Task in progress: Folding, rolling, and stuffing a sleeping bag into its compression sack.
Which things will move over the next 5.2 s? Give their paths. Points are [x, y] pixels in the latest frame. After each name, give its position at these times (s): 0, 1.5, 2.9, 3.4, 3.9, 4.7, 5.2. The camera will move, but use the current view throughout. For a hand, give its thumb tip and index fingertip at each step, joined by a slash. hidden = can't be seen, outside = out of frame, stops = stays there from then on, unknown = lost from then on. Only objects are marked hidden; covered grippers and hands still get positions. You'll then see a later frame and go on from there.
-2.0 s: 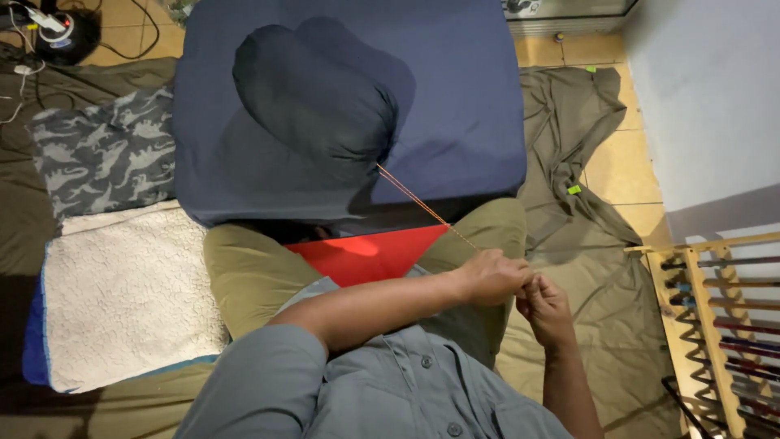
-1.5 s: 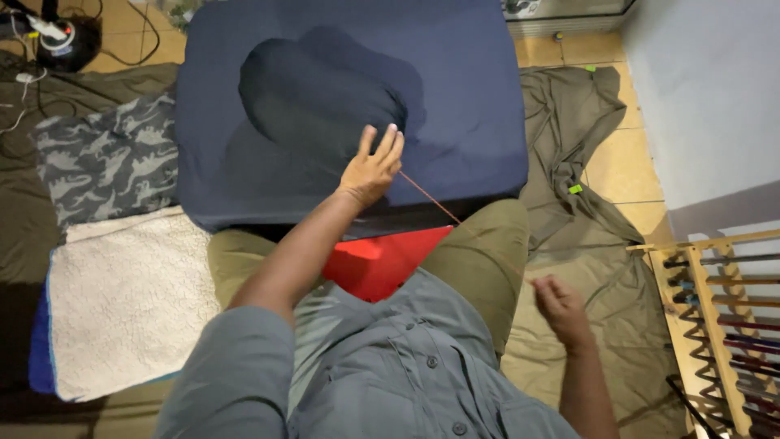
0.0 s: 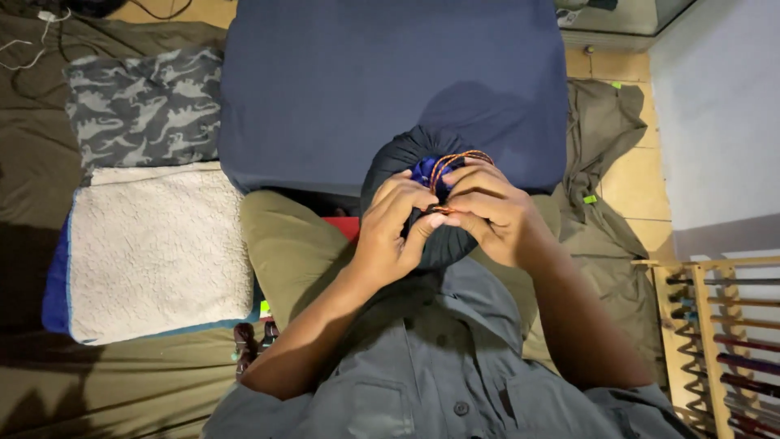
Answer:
left hand: [443, 215]/[438, 201] [418, 202]/[409, 192] [411, 192]/[405, 195] [402, 186]/[394, 162] [407, 192]/[400, 193] stops
right hand: [443, 219]/[446, 212] [393, 261]/[409, 194] [417, 248]/[416, 194] [395, 251]/[417, 202] [418, 209]/[408, 182] [404, 241]/[418, 201] [412, 223]/[407, 172]

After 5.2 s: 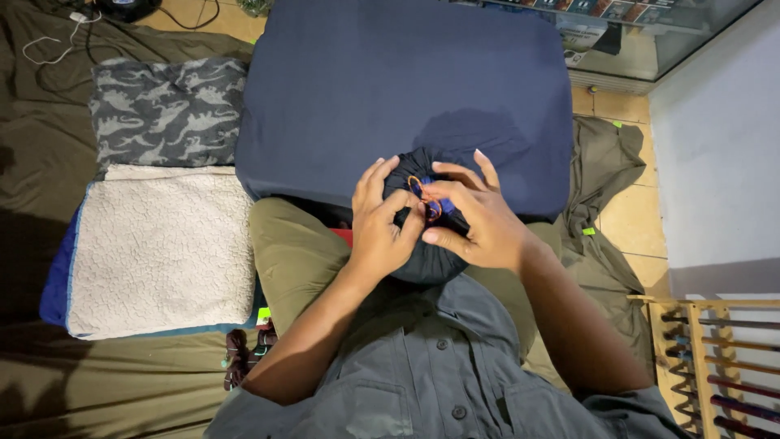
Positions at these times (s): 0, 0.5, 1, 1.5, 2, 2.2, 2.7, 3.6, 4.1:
left hand: [418, 208]/[414, 209] [410, 203]/[407, 200] [417, 206]/[416, 210] [411, 208]/[407, 187] [415, 204]/[412, 208] [412, 205]/[396, 196] [409, 195]/[405, 200] [407, 188]/[390, 155] [389, 183]/[383, 161]
right hand: [423, 237]/[421, 189] [406, 238]/[415, 199] [424, 260]/[430, 218] [408, 257]/[424, 217] [415, 253]/[420, 206] [407, 254]/[424, 209] [409, 241]/[417, 199] [388, 241]/[413, 182] [405, 265]/[412, 178]

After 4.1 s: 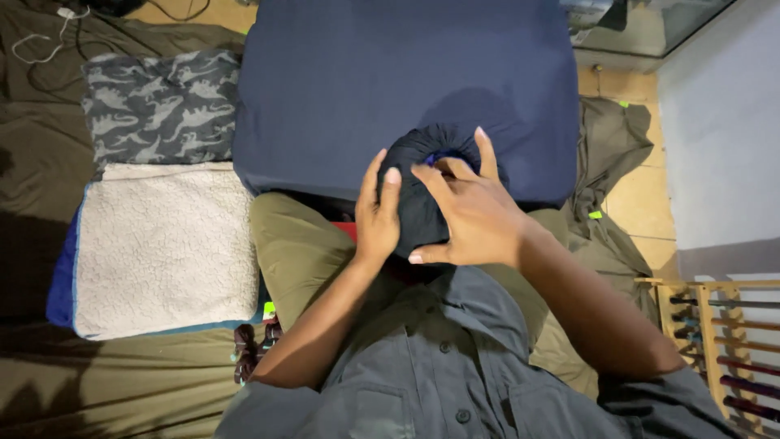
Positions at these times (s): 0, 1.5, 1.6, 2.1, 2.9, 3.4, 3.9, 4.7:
dark stuff sack with sleeping bag: [436, 195] [445, 131] [444, 137] [443, 146] [450, 148] stops
left hand: [391, 175]/[384, 151] [454, 79]/[436, 48] [447, 108]/[430, 89] [361, 114]/[364, 132] [455, 102]/[431, 76] [446, 118]/[422, 93] [292, 94]/[309, 111] [384, 99]/[377, 152]
right hand: [411, 259]/[415, 169] [492, 76]/[523, 40] [461, 110]/[472, 92] [518, 134]/[534, 122] [528, 116]/[542, 137] [465, 119]/[478, 98] [618, 127]/[597, 126] [535, 119]/[532, 136]

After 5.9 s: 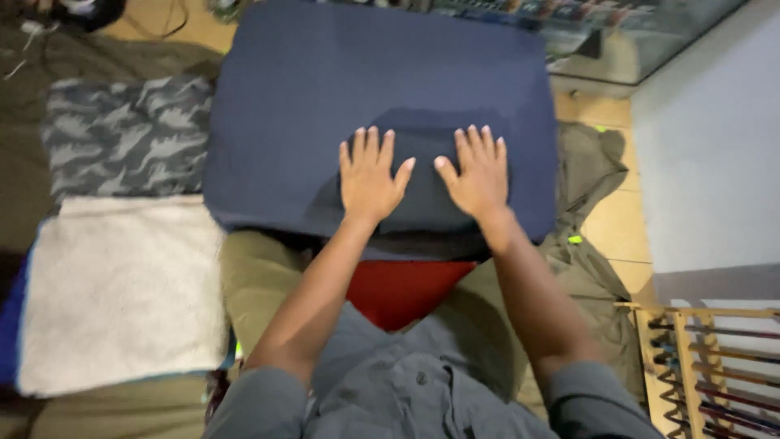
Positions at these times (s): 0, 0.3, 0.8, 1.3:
right hand: [439, 163]/[460, 134] [439, 165]/[459, 137] [445, 163]/[469, 147] [460, 159]/[466, 142]

